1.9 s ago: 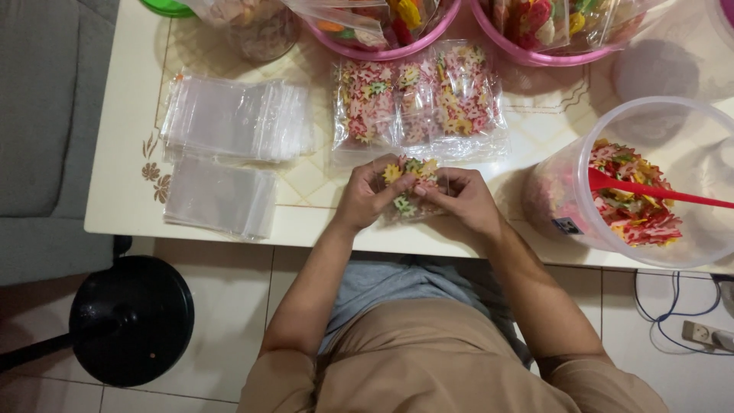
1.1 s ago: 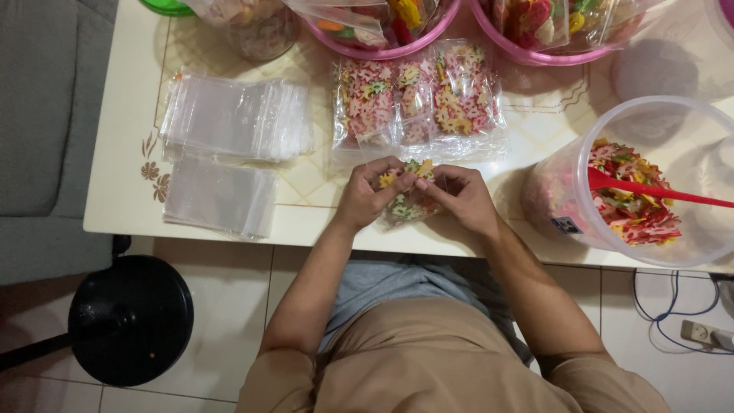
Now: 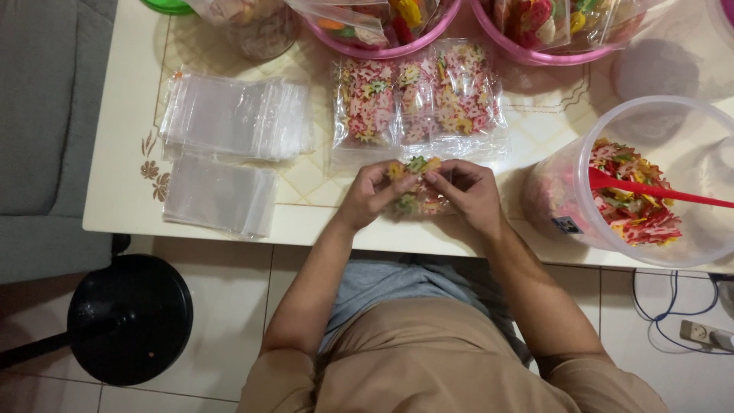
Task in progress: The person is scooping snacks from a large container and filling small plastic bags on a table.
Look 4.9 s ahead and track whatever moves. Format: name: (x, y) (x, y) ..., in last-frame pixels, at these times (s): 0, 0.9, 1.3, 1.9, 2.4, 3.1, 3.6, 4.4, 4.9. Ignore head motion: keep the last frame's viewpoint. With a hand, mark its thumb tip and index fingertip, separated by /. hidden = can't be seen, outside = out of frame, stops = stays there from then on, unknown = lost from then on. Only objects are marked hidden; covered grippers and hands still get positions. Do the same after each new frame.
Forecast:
small clear bag of flower-shaped snacks: (415, 187) (408, 194) (411, 188) (418, 175) (419, 178) (422, 180) (423, 180) (421, 181) (443, 191)
red plastic spoon: (648, 190) (648, 190) (648, 190) (645, 186) (586, 156) (590, 120) (613, 127) (602, 129) (569, 123)
large clear tub of flower-shaped snacks: (637, 187) (637, 187) (637, 187) (639, 173) (601, 144) stops
left hand: (418, 180)/(413, 185) (415, 171)/(387, 136) (448, 175)/(386, 114) (454, 177)/(414, 112) (455, 184)/(416, 105) (456, 186)/(418, 110) (458, 187)/(420, 109) (455, 187)/(422, 108) (478, 208)/(451, 116)
right hand: (426, 176)/(428, 178) (421, 182)/(420, 170) (436, 224)/(437, 200) (562, 189)/(577, 183) (601, 173)/(620, 178) (610, 133)/(599, 122) (645, 138)/(631, 125) (641, 138)/(626, 127) (615, 143)/(599, 126)

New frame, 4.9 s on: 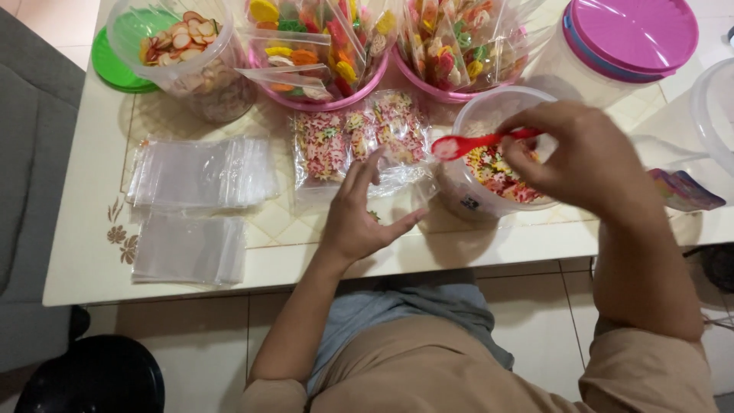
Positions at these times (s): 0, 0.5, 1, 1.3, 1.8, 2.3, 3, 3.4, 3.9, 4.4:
red plastic spoon: (482, 141) (529, 124) (506, 152) (510, 144) (456, 145) (500, 147) (520, 140) (455, 149) (508, 149) (513, 142)
right hand: (510, 149)/(497, 138) (553, 128)/(553, 123) (522, 153)/(515, 152) (536, 145)/(526, 142) (473, 155)/(465, 138) (514, 156)/(509, 154) (551, 144)/(542, 138) (474, 152)/(478, 143) (514, 156)/(512, 147) (534, 144)/(525, 141)

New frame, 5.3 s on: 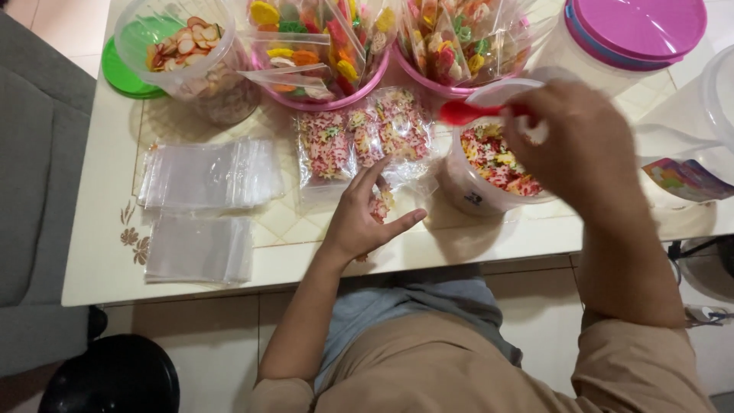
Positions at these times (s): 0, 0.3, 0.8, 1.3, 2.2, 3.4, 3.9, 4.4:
red plastic spoon: (487, 111) (506, 147) (514, 140) (463, 156) (515, 141) (498, 144) (520, 132) (523, 130)
right hand: (506, 116)/(512, 115) (520, 142)/(517, 150) (537, 136)/(528, 136) (482, 158)/(477, 147) (525, 138)/(522, 140) (501, 147)/(503, 146) (537, 131)/(532, 136) (543, 128)/(539, 134)

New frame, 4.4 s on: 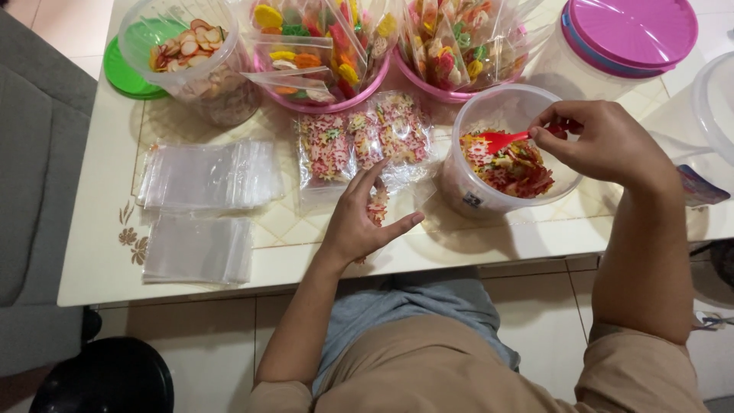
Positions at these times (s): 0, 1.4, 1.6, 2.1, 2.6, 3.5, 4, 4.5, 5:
red plastic spoon: (520, 135) (507, 151) (510, 149) (510, 154) (512, 144) (520, 132) (524, 127) (508, 147) (514, 134)
right hand: (538, 133)/(535, 139) (519, 151)/(520, 146) (526, 145)/(524, 147) (521, 150)/(520, 151) (524, 145)/(524, 145) (548, 131)/(542, 132) (541, 123)/(536, 123) (526, 144)/(520, 147) (536, 135)/(533, 136)

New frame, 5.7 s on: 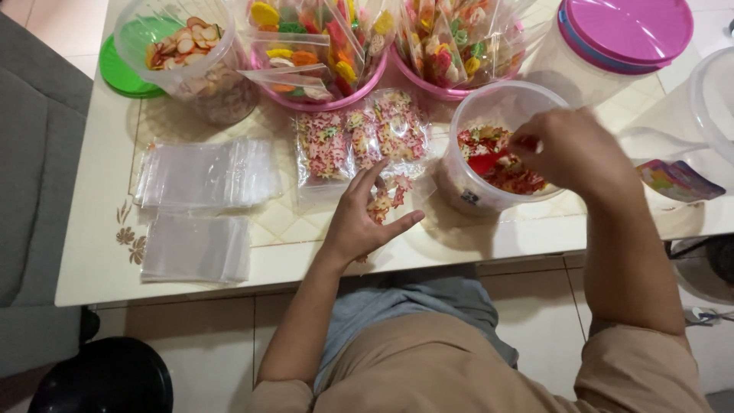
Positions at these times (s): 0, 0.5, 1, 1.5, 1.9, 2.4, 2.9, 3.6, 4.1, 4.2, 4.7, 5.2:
small clear bag of flower-shaped snacks: (387, 203) (387, 203) (388, 202) (390, 204) (396, 208) (359, 223) (350, 220) (350, 221) (339, 218) stops
red plastic spoon: (505, 153) (508, 143) (503, 154) (515, 132) (475, 135) (521, 157) stops
left hand: (418, 216)/(390, 157) (418, 218)/(390, 160) (418, 217)/(389, 160) (420, 220)/(390, 159) (426, 222)/(401, 161) (351, 202)/(374, 172) (305, 185)/(362, 177) (353, 216)/(354, 213) (335, 206)/(335, 198) (337, 207)/(337, 197) (344, 207)/(341, 197) (342, 223)/(339, 210)
right hand: (516, 149)/(513, 148) (524, 141)/(523, 143) (510, 152)/(512, 154) (536, 131)/(532, 134) (488, 133)/(493, 132) (474, 209)/(469, 204) (353, 236)/(357, 226) (353, 232)/(354, 218) (351, 237)/(345, 219) (349, 234)/(348, 218) (346, 230)/(355, 217) (347, 224)/(354, 219)

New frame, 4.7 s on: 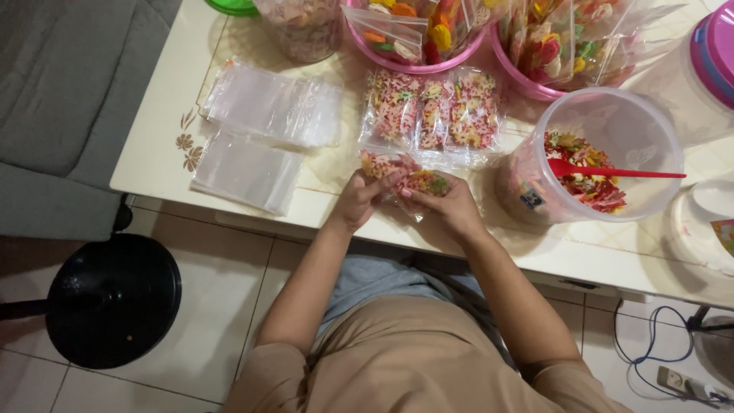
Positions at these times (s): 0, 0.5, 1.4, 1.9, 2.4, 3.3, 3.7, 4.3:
left hand: (408, 172)/(407, 162) (398, 188)/(398, 175) (400, 189)/(400, 181) (382, 161)/(396, 147) (389, 162)/(397, 144) (399, 174)/(401, 165) (394, 172)/(389, 159) (400, 176)/(399, 154)
right hand: (400, 197)/(411, 186) (403, 191)/(409, 188) (402, 187)/(412, 192) (412, 197)/(416, 183) (407, 200)/(415, 189) (400, 208)/(404, 189) (395, 212)/(396, 199) (388, 219)/(392, 207)

